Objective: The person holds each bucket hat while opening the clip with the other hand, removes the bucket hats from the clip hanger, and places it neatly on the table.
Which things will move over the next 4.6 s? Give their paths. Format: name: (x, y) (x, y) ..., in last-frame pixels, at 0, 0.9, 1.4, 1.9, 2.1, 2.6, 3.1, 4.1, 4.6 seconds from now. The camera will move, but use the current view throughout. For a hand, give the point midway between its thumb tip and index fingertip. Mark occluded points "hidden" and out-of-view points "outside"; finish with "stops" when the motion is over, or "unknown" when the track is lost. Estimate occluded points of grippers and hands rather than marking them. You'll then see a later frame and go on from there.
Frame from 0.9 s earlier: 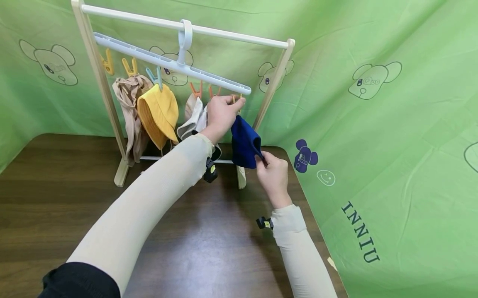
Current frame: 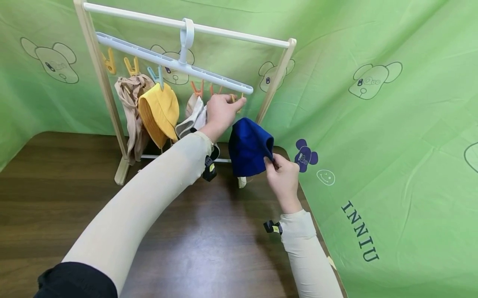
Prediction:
blue bucket hat: (249, 148) (253, 152) (256, 155) (260, 155) (261, 155) (263, 160) (266, 166) (269, 176) (239, 172)
left hand: (256, 102) (260, 105) (261, 107) (252, 103) (246, 98) (226, 106) (193, 124) (148, 153) (130, 150)
right hand: (279, 158) (283, 163) (288, 168) (293, 171) (295, 174) (298, 180) (299, 183) (306, 197) (278, 190)

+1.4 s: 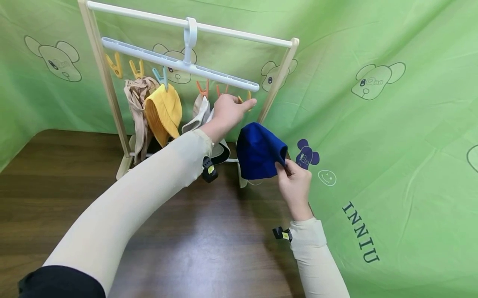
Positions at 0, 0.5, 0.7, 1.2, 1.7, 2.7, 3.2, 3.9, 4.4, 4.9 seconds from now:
blue bucket hat: (260, 151) (264, 152) (265, 152) (268, 157) (271, 162) (275, 172) (246, 170) (192, 158) (173, 161) (160, 161)
left hand: (264, 105) (257, 103) (251, 98) (234, 108) (203, 126) (160, 155) (142, 152) (118, 143) (107, 140) (102, 138)
right hand: (291, 164) (296, 166) (298, 169) (302, 174) (303, 178) (310, 191) (284, 186) (232, 166) (215, 167) (202, 165)

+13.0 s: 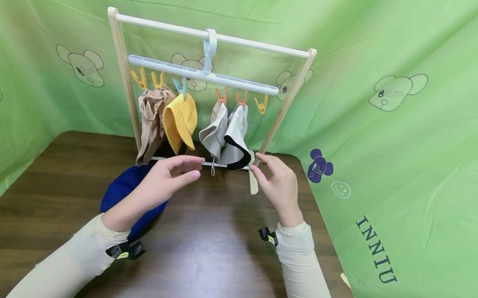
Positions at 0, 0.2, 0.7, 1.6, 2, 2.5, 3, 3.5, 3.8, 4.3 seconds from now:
white bucket hat with black brim: (235, 140) (235, 140) (235, 140) (235, 140) (235, 140) (235, 140) (239, 145) (238, 145) (240, 145) (245, 144)
left hand: (215, 168) (227, 163) (253, 145) (263, 103) (269, 108) (264, 96) (262, 104) (263, 102) (262, 99) (258, 94)
right hand: (266, 160) (265, 160) (266, 159) (268, 159) (263, 159) (259, 152) (258, 149) (261, 149) (263, 149) (266, 151)

